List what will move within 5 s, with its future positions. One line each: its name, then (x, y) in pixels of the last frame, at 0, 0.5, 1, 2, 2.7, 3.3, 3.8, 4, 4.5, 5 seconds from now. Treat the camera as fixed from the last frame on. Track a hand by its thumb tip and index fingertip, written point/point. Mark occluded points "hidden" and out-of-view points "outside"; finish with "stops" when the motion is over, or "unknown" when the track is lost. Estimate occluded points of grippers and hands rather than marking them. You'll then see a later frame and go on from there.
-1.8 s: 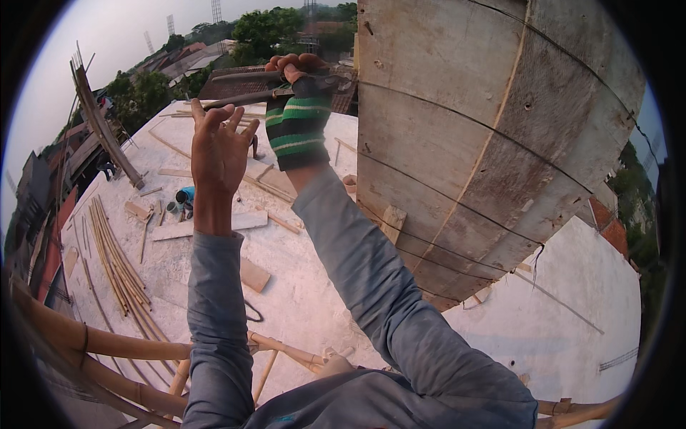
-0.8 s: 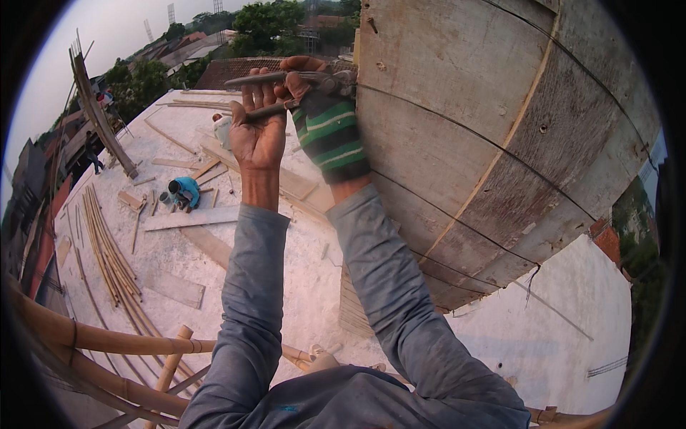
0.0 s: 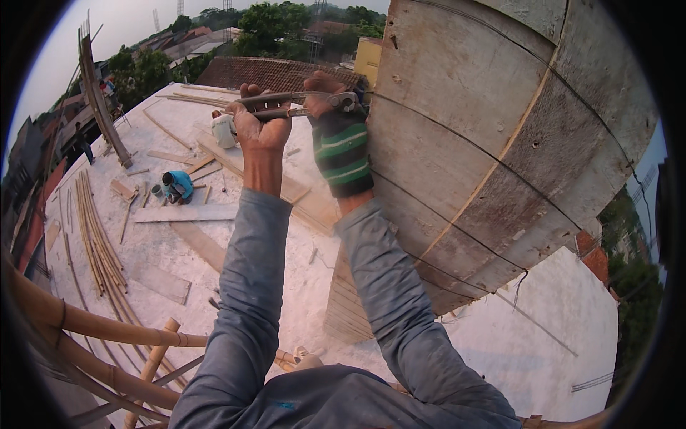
long-handled steel pincers: (304, 103) (306, 97) (317, 99) (307, 90) (297, 92) (298, 103) (320, 52) (325, 50) (309, 56) (300, 72)
left hand: (225, 106)/(243, 88) (244, 98)/(247, 81) (265, 114)/(256, 88) (212, 100)/(237, 68) (213, 105)/(231, 67) (205, 115)/(232, 77) (238, 4)/(267, 5) outside (206, 25)/(238, 30) (186, 64)/(210, 69)
right hand: (313, 95)/(315, 77) (323, 87)/(327, 74) (327, 85)/(328, 69) (322, 86)/(319, 65) (314, 94)/(314, 56) (332, 91)/(328, 68) (350, 182)/(346, 154) (360, 189)/(353, 163) (360, 182)/(354, 158) (331, 65)/(304, 67)

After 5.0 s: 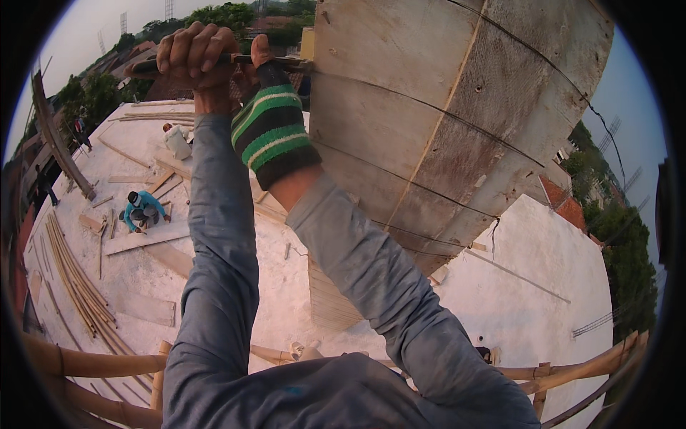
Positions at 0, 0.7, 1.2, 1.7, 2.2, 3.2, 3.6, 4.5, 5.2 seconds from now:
long-handled steel pincers: (241, 61) (246, 99) (250, 86) (267, 99) (266, 97) (262, 97) (264, 97) (261, 107) (501, 262)
left hand: (134, 73)/(156, 74) (151, 116)/(214, 77) (210, 120)/(206, 105) (245, 134)/(239, 126) (240, 128)/(235, 120) (228, 113)/(228, 101) (242, 127)/(233, 106) (227, 130)/(226, 139) (333, 255)/(329, 240)
right hand: (269, 49)/(244, 56) (264, 56)/(269, 85) (270, 52)/(262, 78) (266, 66)/(268, 94) (268, 70)/(266, 90) (265, 61)/(265, 90) (261, 69)/(269, 90) (229, 124)/(245, 88) (463, 284)/(471, 231)

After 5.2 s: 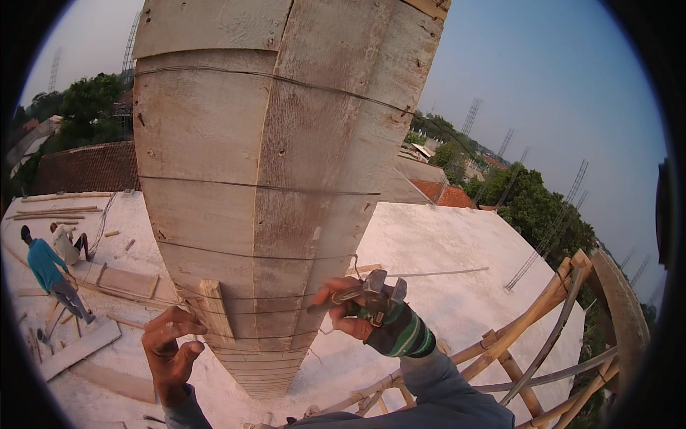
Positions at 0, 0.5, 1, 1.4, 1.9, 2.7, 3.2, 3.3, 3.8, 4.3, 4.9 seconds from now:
long-handled steel pincers: (367, 296) (477, 117) (467, 118) (465, 127) (465, 123) (458, 106) (438, 133) (434, 138) (431, 149) (445, 140) (455, 127)
left hand: (207, 346)/(202, 331) (140, 114)/(119, 91) (124, 140)/(138, 122) (168, 147)/(156, 125) (167, 143)/(159, 130) (162, 141)/(149, 134) (165, 146)/(148, 133) (163, 145)/(147, 134) (158, 142)/(135, 134) (157, 140)/(144, 133) (153, 141)/(135, 131)
right hand: (338, 329)/(324, 281) (484, 129)/(490, 96) (492, 132)/(481, 86) (487, 153)/(479, 102) (495, 137)/(483, 86) (473, 107)/(476, 92) (436, 147)/(439, 129) (427, 159)/(430, 144) (424, 173)/(421, 176) (453, 182)/(450, 138) (488, 153)/(475, 113)

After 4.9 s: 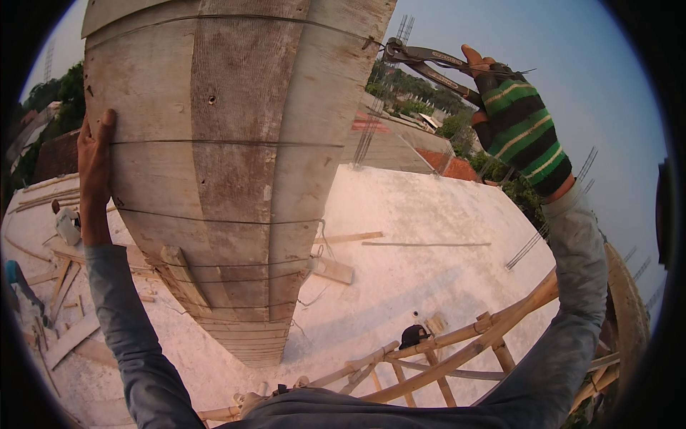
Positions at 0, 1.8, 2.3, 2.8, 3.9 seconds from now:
long-handled steel pincers: (444, 71) (438, 88) (457, 67) (455, 24) (448, 77)
right hand: (487, 106)/(468, 54) (458, 131)/(455, 115) (510, 92)/(484, 44) (490, 9)/outside (477, 93)/(483, 62)

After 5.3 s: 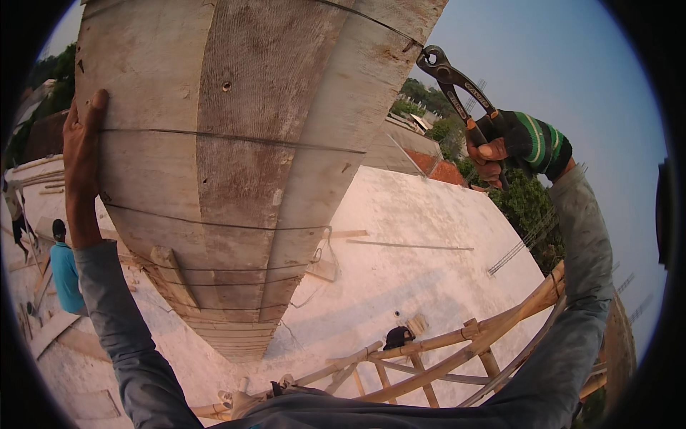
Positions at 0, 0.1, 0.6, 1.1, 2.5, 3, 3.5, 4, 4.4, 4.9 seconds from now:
long-handled steel pincers: (465, 97) (466, 95) (486, 96) (476, 79) (438, 102) (429, 105) (444, 112) (459, 101) (468, 95) (465, 100)
right hand: (484, 151)/(476, 156) (485, 151)/(469, 149) (505, 128)/(497, 96) (512, 100)/(513, 58) (444, 153)/(446, 154) (424, 159)/(423, 161) (441, 164)/(442, 167) (469, 159)/(473, 114) (493, 146)/(498, 110) (485, 162)/(478, 133)

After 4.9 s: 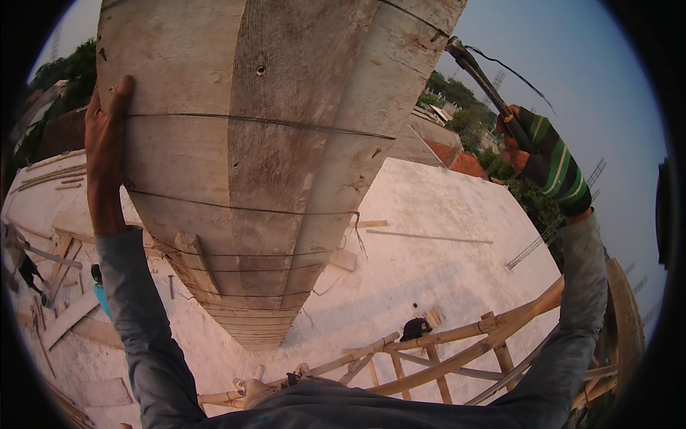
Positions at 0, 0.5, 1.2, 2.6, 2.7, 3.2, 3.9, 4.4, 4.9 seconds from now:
long-handled steel pincers: (489, 90) (487, 94) hidden (504, 71) (495, 67) (497, 69) (479, 80) (491, 80) (471, 217)
left hand: (130, 76)/(115, 76) (108, 48)/(109, 27) (145, 13)/(127, 6) outside/(139, 12) outside/(138, 13) outside/(133, 13) (117, 19)/(120, 21) (129, 15)/(127, 16) unknown
right hand: (509, 152)/(502, 123) (508, 150)/(493, 109) (445, 164)/(444, 123) (531, 110)/(525, 72) (527, 105)/(522, 62) (524, 93)/(529, 51) (486, 114)/(483, 97) (488, 122)/(480, 99) (461, 228)/(447, 189)

